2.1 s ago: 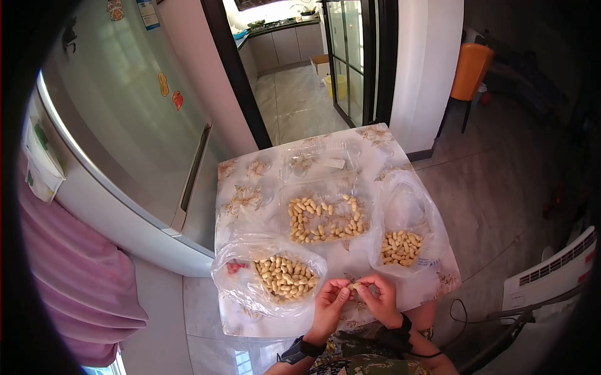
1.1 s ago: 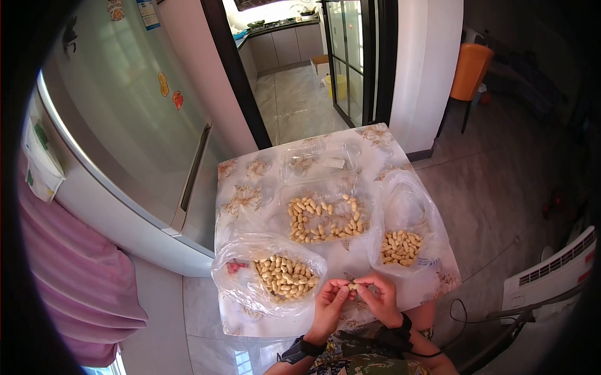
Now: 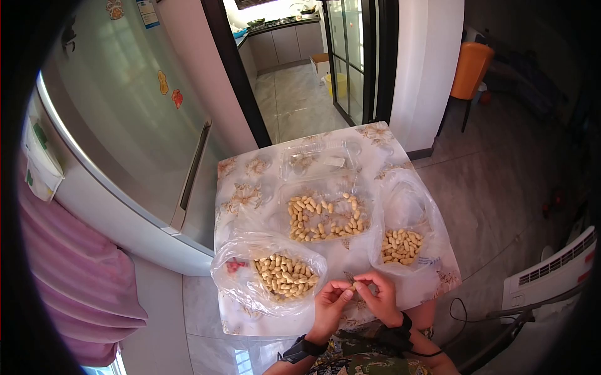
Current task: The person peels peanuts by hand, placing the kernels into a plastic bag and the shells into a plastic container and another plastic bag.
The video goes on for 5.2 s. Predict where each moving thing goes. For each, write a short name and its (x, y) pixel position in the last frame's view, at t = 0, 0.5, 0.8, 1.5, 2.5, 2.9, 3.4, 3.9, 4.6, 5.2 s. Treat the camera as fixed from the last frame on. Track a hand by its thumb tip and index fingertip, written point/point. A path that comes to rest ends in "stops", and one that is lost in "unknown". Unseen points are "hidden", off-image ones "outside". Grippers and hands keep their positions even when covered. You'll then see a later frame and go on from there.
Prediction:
peanut in shell: (353, 286) (354, 284) (354, 284) (354, 284) (319, 310) (275, 288) hidden hidden hidden hidden
left hand: (349, 291)/(349, 286) (350, 289)/(350, 284) (352, 290)/(351, 284) (352, 291)/(350, 284) (311, 313)/(310, 308) (277, 289)/(271, 286) (335, 323)/(339, 314) unknown
right hand: (358, 284)/(358, 279) (357, 286)/(358, 281) (357, 286)/(358, 281) (358, 286)/(358, 281) (364, 281)/(358, 280) (361, 284)/(358, 283) outside unknown

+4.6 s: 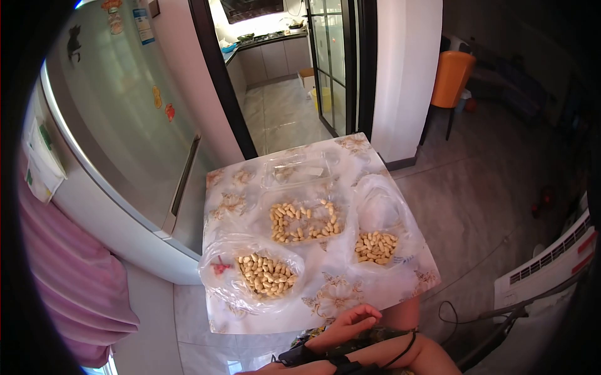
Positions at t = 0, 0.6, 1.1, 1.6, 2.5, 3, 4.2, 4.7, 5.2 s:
handful of peanuts: (285, 212) (285, 212) (285, 212) (285, 212) (299, 228) (296, 232) (318, 280) (320, 284) (318, 289)
left hand: (373, 321)/(381, 317) (373, 321)/(379, 317) (354, 311)/(360, 303) (338, 306)/(343, 301) (336, 305)/(342, 299) (337, 306)/(343, 300) (310, 274)/(329, 264) (307, 275)/(318, 268) (305, 276)/(315, 270)
right hand: outside outside (276, 334)/(269, 323) (282, 226)/(283, 210) (296, 239)/(294, 221) (298, 241)/(296, 232) (308, 279)/(308, 273) (325, 277)/(322, 265) (345, 274)/(345, 260)

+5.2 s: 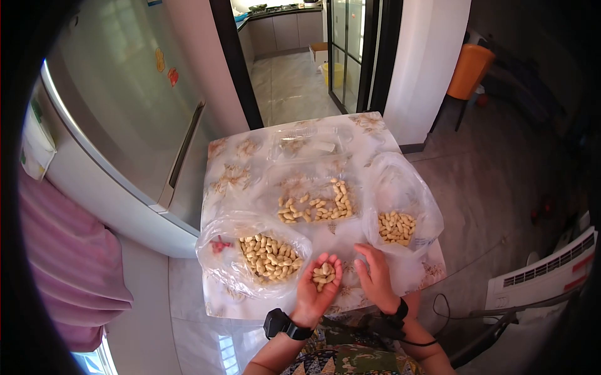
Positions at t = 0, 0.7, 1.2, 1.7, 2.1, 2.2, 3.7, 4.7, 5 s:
handful of peanuts: (324, 275) (324, 280) (323, 279) (324, 277) (327, 271) (326, 268) (337, 281) stops
left hand: (312, 261)/(324, 256) (312, 265)/(326, 261) (311, 265)/(325, 261) (312, 264)/(325, 260) (313, 257)/(330, 250) (312, 255)/(329, 246) (329, 263)/(337, 263) stops
right hand: (356, 263)/(357, 247) (352, 250)/(354, 234) (355, 268)/(356, 260) (396, 245)/(397, 234) (359, 266)/(360, 254) (342, 271)/(342, 260) (343, 267)/(344, 257) (340, 268)/(344, 262) (340, 268)/(344, 264)

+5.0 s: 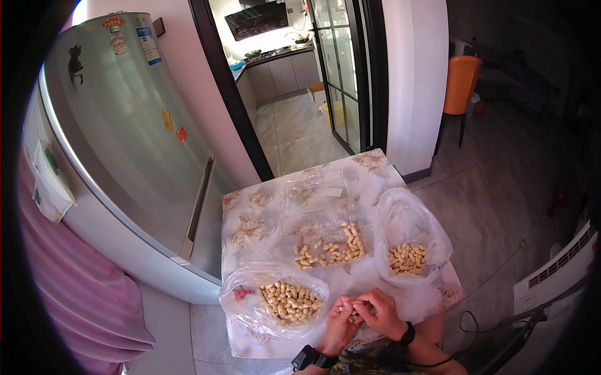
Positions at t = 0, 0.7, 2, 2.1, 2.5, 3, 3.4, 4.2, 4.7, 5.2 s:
left hand: (343, 302)/(353, 301) (341, 302)/(352, 301) (327, 299)/(349, 290) (328, 298)/(350, 288) (332, 297)/(353, 290) (345, 298)/(359, 291) (351, 304)/(358, 301) stops

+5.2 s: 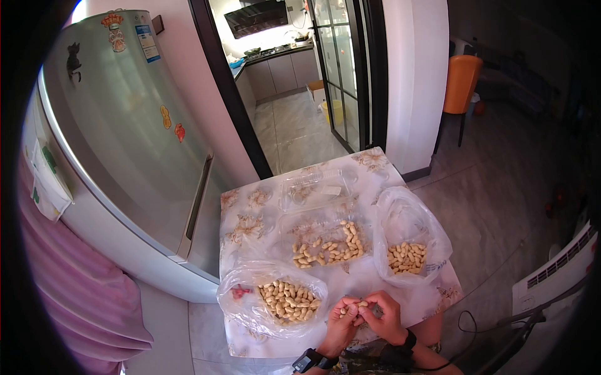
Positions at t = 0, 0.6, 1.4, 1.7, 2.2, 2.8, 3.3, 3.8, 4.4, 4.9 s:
left hand: (353, 305)/(357, 302) (349, 301)/(356, 299) (356, 305)/(359, 302) (356, 306)/(359, 303) (357, 305)/(358, 302) (356, 304)/(357, 302) (339, 298)/(351, 297) (331, 303)/(347, 299) (329, 298)/(349, 289) (333, 298)/(356, 293)
right hand: (361, 308)/(367, 303) (367, 302)/(370, 296) (363, 307)/(367, 302) (364, 306)/(368, 302) (364, 304)/(368, 302) (365, 304)/(368, 302) (358, 308)/(360, 300) (308, 317)/(302, 308) (350, 315)/(352, 303) (353, 315)/(354, 305)

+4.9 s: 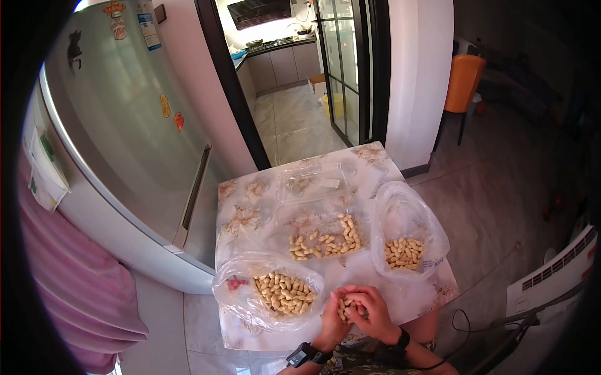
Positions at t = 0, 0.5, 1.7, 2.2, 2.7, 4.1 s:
left hand: (329, 292)/(352, 288) (337, 292)/(354, 288) (354, 299)/(358, 297) stops
right hand: (349, 309)/(350, 299) (354, 307)/(356, 303) (361, 303)/(366, 298) (362, 302)/(365, 298) (361, 302)/(364, 298) (357, 307)/(363, 300)

